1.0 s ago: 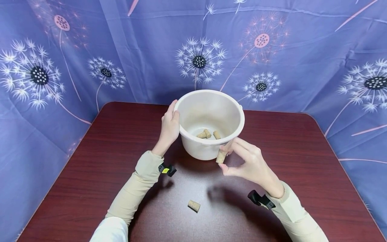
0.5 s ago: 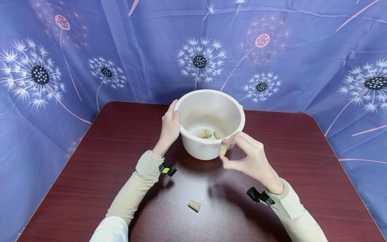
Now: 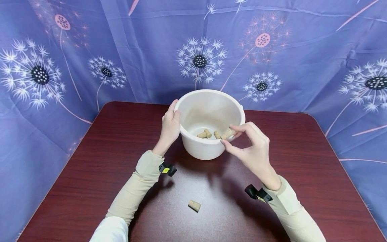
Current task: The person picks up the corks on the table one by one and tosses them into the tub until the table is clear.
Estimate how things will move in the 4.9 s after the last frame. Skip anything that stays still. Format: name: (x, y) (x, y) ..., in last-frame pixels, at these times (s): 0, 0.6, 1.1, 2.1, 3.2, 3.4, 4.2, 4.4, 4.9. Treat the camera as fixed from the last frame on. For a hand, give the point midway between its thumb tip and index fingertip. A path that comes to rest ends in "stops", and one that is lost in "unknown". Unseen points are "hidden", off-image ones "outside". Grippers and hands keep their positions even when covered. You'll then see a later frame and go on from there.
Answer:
tan cork: (194, 206) (194, 206) (194, 206) (194, 206) (193, 206) (192, 206) (195, 193) (196, 189) (197, 187)
right hand: (230, 133) (237, 120) (233, 131) (202, 183) (190, 209) (191, 209) (195, 195) (196, 192) (198, 188)

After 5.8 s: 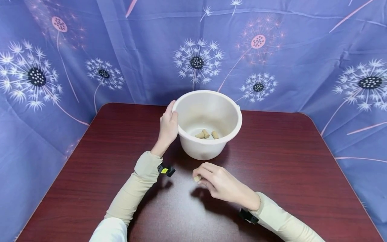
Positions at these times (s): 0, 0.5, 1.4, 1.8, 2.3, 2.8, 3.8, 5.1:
tan cork: (198, 178) (198, 175) (201, 170) (203, 166) (206, 163) (211, 159) (218, 146) (222, 142)
right hand: (199, 180) (198, 176) (200, 171) (202, 168) (206, 166) (211, 159) (216, 146) (220, 140)

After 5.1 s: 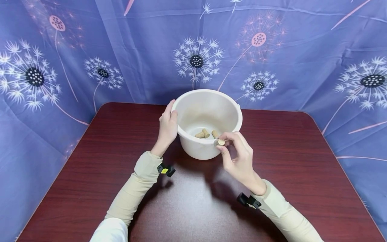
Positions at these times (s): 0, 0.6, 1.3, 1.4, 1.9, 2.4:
tan cork: (222, 142) (223, 139) (224, 137) (224, 136) (224, 134) (224, 132)
right hand: (220, 141) (222, 138) (223, 135) (223, 135) (223, 133) (223, 130)

